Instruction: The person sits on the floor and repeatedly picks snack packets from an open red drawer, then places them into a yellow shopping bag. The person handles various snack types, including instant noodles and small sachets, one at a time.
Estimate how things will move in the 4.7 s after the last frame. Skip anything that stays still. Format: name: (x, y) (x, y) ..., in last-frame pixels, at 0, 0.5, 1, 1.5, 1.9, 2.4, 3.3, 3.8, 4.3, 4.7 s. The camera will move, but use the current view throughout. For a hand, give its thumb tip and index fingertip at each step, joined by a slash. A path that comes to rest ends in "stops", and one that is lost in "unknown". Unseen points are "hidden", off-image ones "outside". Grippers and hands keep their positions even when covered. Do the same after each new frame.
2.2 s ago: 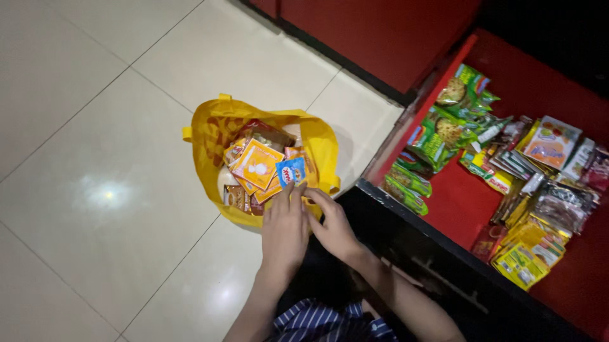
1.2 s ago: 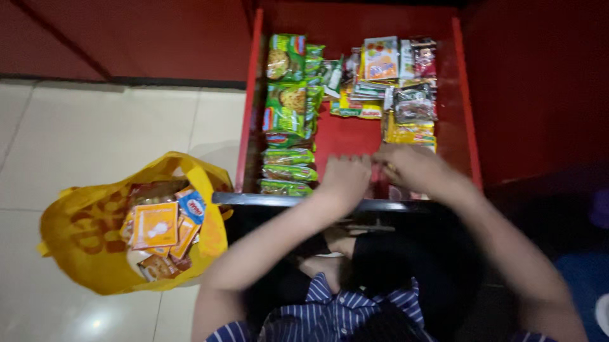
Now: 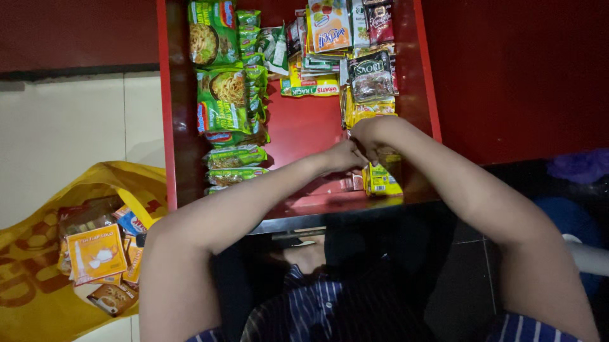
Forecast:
bunch of yellow and green seasoning sachets: (383, 178) (381, 177) (347, 81) (340, 35) (330, 14) (342, 17) (355, 24) (342, 17) (353, 21) (351, 16)
left hand: (369, 165)/(370, 163) (365, 170)/(363, 163) (346, 77)/(342, 72) (318, 31)/(321, 23) (296, 11)/outside (306, 4)/outside (343, 58)/(324, 15) (298, 16)/(296, 16) (304, 19)/(306, 17) (333, 38)/(281, 2)
right hand: (380, 164)/(366, 156) (378, 162)/(365, 154) (354, 73)/(359, 46) (357, 41)/(349, 33) (379, 22)/(370, 12) (375, 26)/(368, 11) (376, 23)/(368, 18) (381, 16)/(380, 5) (376, 18)/(381, 8) (379, 19)/(391, 16)

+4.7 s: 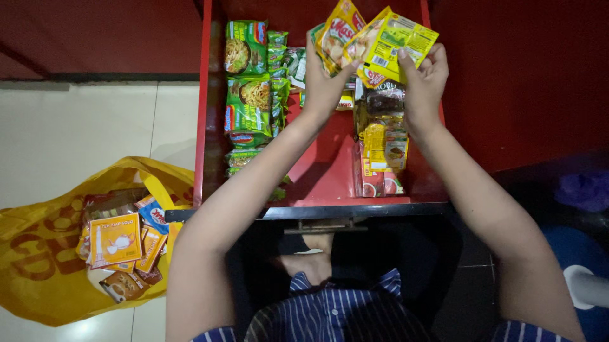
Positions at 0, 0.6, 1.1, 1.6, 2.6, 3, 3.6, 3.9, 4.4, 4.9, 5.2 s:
bunch of yellow and green seasoning sachets: (376, 46) (366, 48) (373, 50) (376, 47) (368, 41) (371, 41) (386, 39) (362, 110) (287, 208) (212, 270) (165, 269)
left hand: (358, 64)/(313, 30) (355, 56)/(331, 28) (347, 52)/(336, 35) (364, 62)/(352, 33) (361, 52)/(349, 33) (356, 46)/(345, 34) (361, 43)/(355, 28) (342, 125)/(331, 104) (235, 255)/(237, 241) (126, 306)/(132, 310) outside/(14, 341)
right hand: (402, 50)/(414, 48) (388, 58)/(380, 49) (395, 55)/(391, 43) (396, 48)/(387, 40) (393, 48)/(381, 42) (400, 44)/(390, 36) (416, 41)/(408, 29) (394, 113)/(386, 99) (293, 216)/(287, 204) (179, 317)/(182, 302) (132, 314)/(130, 287)

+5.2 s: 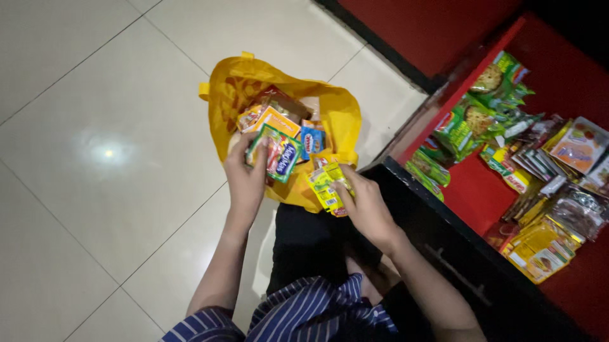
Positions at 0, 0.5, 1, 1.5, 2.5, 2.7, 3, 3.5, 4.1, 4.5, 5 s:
bunch of yellow and green seasoning sachets: (309, 173) (306, 169) (276, 136) stops
bunch of yellow-orange sachets: (540, 251) (540, 251) (540, 251) (540, 251) (540, 251) (540, 251) (540, 251) (531, 233) (509, 257) (507, 253) (522, 222)
left hand: (266, 142)/(262, 136) (256, 159)/(231, 129) (264, 161)/(249, 142) (308, 192)/(307, 164) (514, 261)/(517, 243) (516, 259)/(518, 243) (521, 258)/(517, 239) (511, 260)/(517, 237) (508, 260)/(519, 238) (514, 259)/(519, 239) (520, 256)/(517, 238)
right hand: (334, 183)/(340, 165) (310, 166)/(313, 146) (294, 172)/(300, 152) (307, 192)/(307, 177) (522, 238)/(512, 256) (517, 244)/(516, 251) (533, 245)/(518, 244) (546, 232)/(551, 211) (512, 261)/(512, 247) (509, 259)/(506, 246) (527, 223)/(524, 215)

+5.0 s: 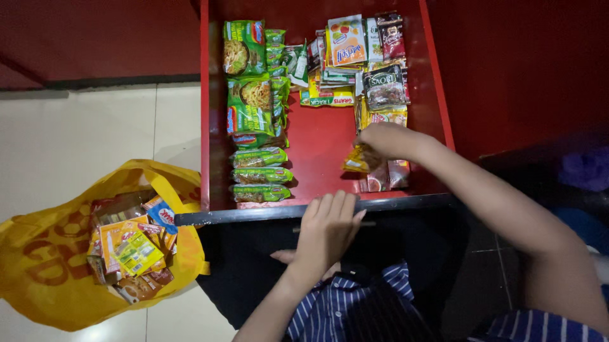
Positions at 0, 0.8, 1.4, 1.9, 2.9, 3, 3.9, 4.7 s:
bunch of yellow-orange sachets: (364, 158) (396, 199) (312, 234) (233, 271) (155, 254) (154, 255) (164, 246) (164, 246)
left hand: (362, 214)/(349, 201) (352, 240)/(344, 192) (302, 255)/(309, 232) (209, 297)/(185, 285) (137, 297)/(101, 291) (139, 300)/(103, 294) (232, 274)/(209, 247) (345, 201)/(329, 199)
right hand: (366, 156)/(360, 150) (425, 202)/(414, 184) (328, 238)/(330, 222) (229, 295)/(221, 284) (152, 282)/(137, 260) (153, 285)/(136, 269) (220, 259)/(205, 243) (339, 199)/(348, 199)

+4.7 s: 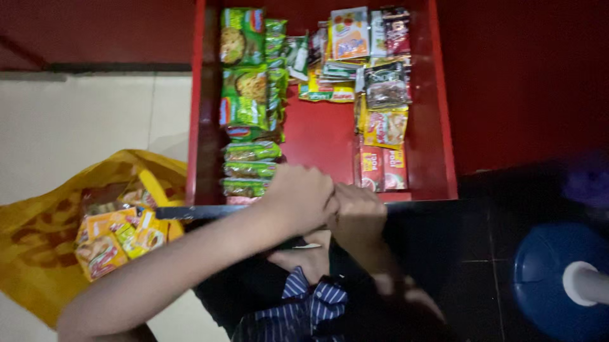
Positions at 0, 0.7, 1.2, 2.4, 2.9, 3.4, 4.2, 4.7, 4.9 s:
bunch of Masako sachets: (384, 127) (387, 132) (387, 133) (392, 132) (395, 146) (360, 141) (295, 206) (224, 246) (174, 270)
black Saori sauce sachet: (387, 86) (387, 86) (387, 86) (392, 90) (381, 96) (357, 115) (322, 142) stops
left hand: (331, 200)/(315, 197) (383, 132)/(370, 127) (384, 126)/(366, 119) (392, 121)/(379, 114) (399, 142)/(399, 131) (352, 156)/(347, 117) (262, 249)/(230, 203) (147, 297)/(147, 293) (76, 335)/(88, 313)
right hand: (324, 198)/(334, 199) (331, 199)/(334, 197) (333, 197)/(337, 193) (337, 196)/(339, 190) (333, 191)/(340, 194) (337, 195)/(356, 170) (305, 230)/(305, 220) (203, 275)/(203, 255) (160, 300)/(163, 287)

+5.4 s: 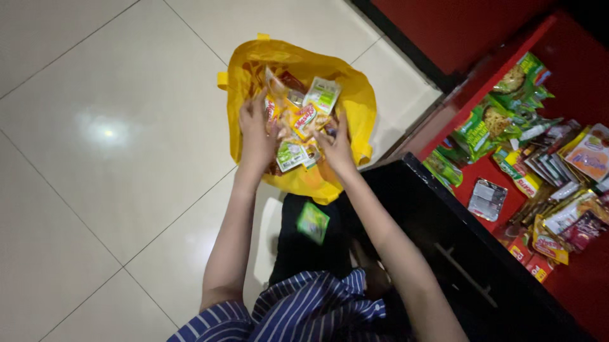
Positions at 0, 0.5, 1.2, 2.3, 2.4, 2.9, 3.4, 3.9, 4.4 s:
bunch of Masako sachets: (300, 119) (281, 124) stops
small green sachet: (312, 221) (313, 232) (304, 144) hidden hidden hidden hidden hidden hidden
dark red sachet: (583, 231) (583, 231) (583, 231) (583, 231) (583, 231) (583, 231) (594, 219) outside outside
left hand: (280, 125)/(264, 90) (310, 202)/(314, 192) (287, 202)/(284, 195) (395, 225)/(399, 210) (423, 235)/(435, 213) (561, 252)/(569, 233) (563, 262)/(566, 230) (562, 263)/(564, 231) (563, 259)/(570, 229)
right hand: (317, 130)/(339, 107) (312, 233)/(309, 215) (308, 195)/(320, 152) (387, 220)/(397, 197) (414, 226)/(429, 207) (561, 254)/(569, 237) (591, 211)/outside (557, 209)/outside (549, 217)/outside

